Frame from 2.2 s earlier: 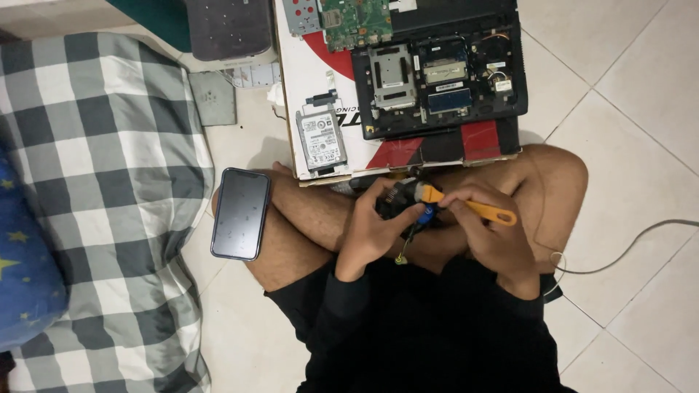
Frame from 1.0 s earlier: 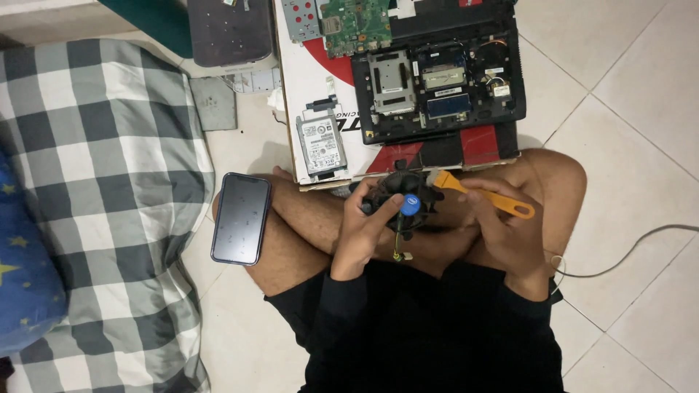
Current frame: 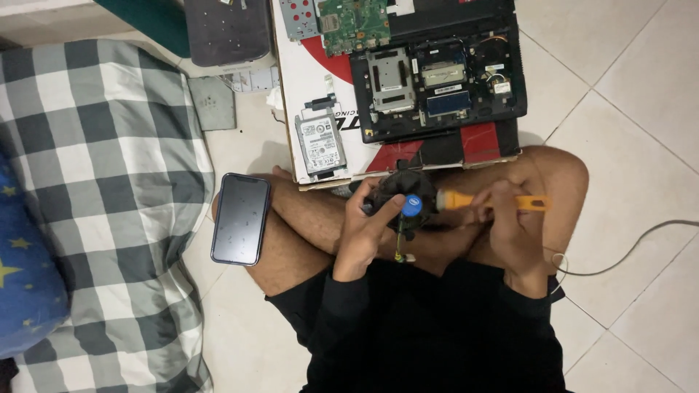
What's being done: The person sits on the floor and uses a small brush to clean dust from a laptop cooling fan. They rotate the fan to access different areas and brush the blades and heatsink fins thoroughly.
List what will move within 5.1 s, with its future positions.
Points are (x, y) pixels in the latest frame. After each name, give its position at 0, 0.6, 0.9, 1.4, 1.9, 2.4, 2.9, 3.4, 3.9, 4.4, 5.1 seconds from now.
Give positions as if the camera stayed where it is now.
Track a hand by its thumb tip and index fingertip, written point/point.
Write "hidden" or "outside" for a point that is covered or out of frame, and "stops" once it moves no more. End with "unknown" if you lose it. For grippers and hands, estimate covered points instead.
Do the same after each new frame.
black cooling fan with round heatsink: (403, 199) (404, 200) (404, 198) (408, 199) (404, 199) (409, 202) (406, 203) (406, 202) (411, 205) (393, 201) (398, 220)
small orange-handled brush: (489, 202) (491, 202) (484, 193) (499, 202) (487, 203) (496, 189) (491, 195) (499, 199) (514, 212) (498, 197) (469, 247)
left hand: (404, 194)/(397, 184) (403, 194)/(397, 185) (403, 193)/(397, 184) (409, 196)/(401, 184) (404, 198)/(397, 187) (412, 196)/(405, 188) (404, 196)/(398, 188) (405, 197)/(399, 185) (412, 199)/(405, 191) (410, 213)/(387, 188) (409, 239)/(396, 211)
right hand: (492, 181)/(469, 205) (505, 178)/(478, 203) (494, 179)/(468, 200) (519, 178)/(488, 211) (508, 182)/(473, 204) (514, 177)/(473, 199) (503, 181)/(468, 192) (527, 181)/(485, 211) (548, 189)/(508, 213) (486, 196)/(479, 200) (460, 248)/(443, 243)

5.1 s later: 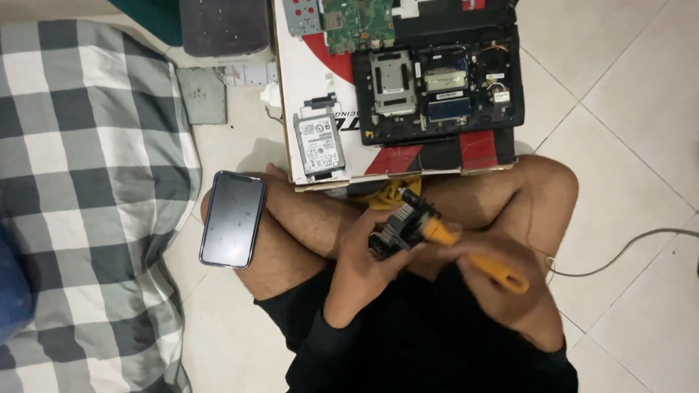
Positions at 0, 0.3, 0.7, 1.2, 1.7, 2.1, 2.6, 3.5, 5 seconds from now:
black cooling fan with round heatsink: (402, 226) (398, 230) (395, 230) (401, 232) (404, 231) (403, 231) (403, 228) (405, 227) (425, 242)
small orange-handled brush: (472, 254) (466, 245) (484, 240) (480, 239) (478, 236) (466, 250) (463, 248) (475, 234) (471, 220)
left hand: (413, 245)/(400, 216) (419, 248)/(401, 224) (413, 244)/(396, 224) (420, 245)/(405, 222) (420, 241)/(407, 224) (420, 242)/(408, 224) (420, 240)/(407, 222) (419, 239)/(408, 225) (441, 269)/(447, 265)
right hand: (462, 255)/(446, 250) (456, 248)/(442, 251) (462, 237)/(456, 241) (466, 237)/(457, 245) (465, 237)/(455, 241) (457, 245)/(449, 251) (456, 245)/(449, 248) (463, 235)/(453, 237) (488, 224)/(469, 217)

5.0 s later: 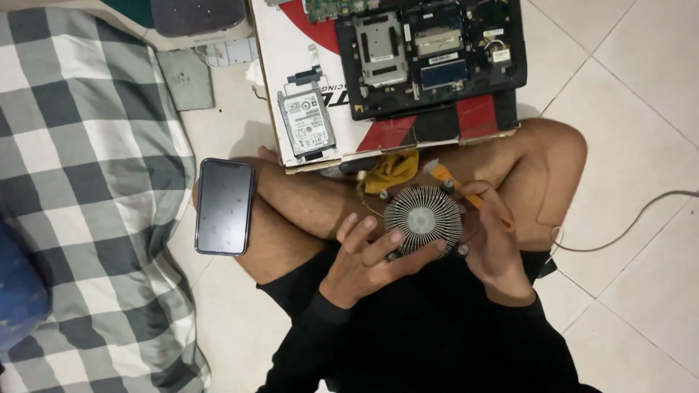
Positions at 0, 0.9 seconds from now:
black cooling fan with round heatsink: (423, 221) (452, 135)
small orange-handled brush: (471, 194) (499, 141)
left hand: (440, 247)/(442, 244) (368, 213)/(355, 173)
right hand: (488, 198)/(469, 191) (481, 138)/(498, 137)

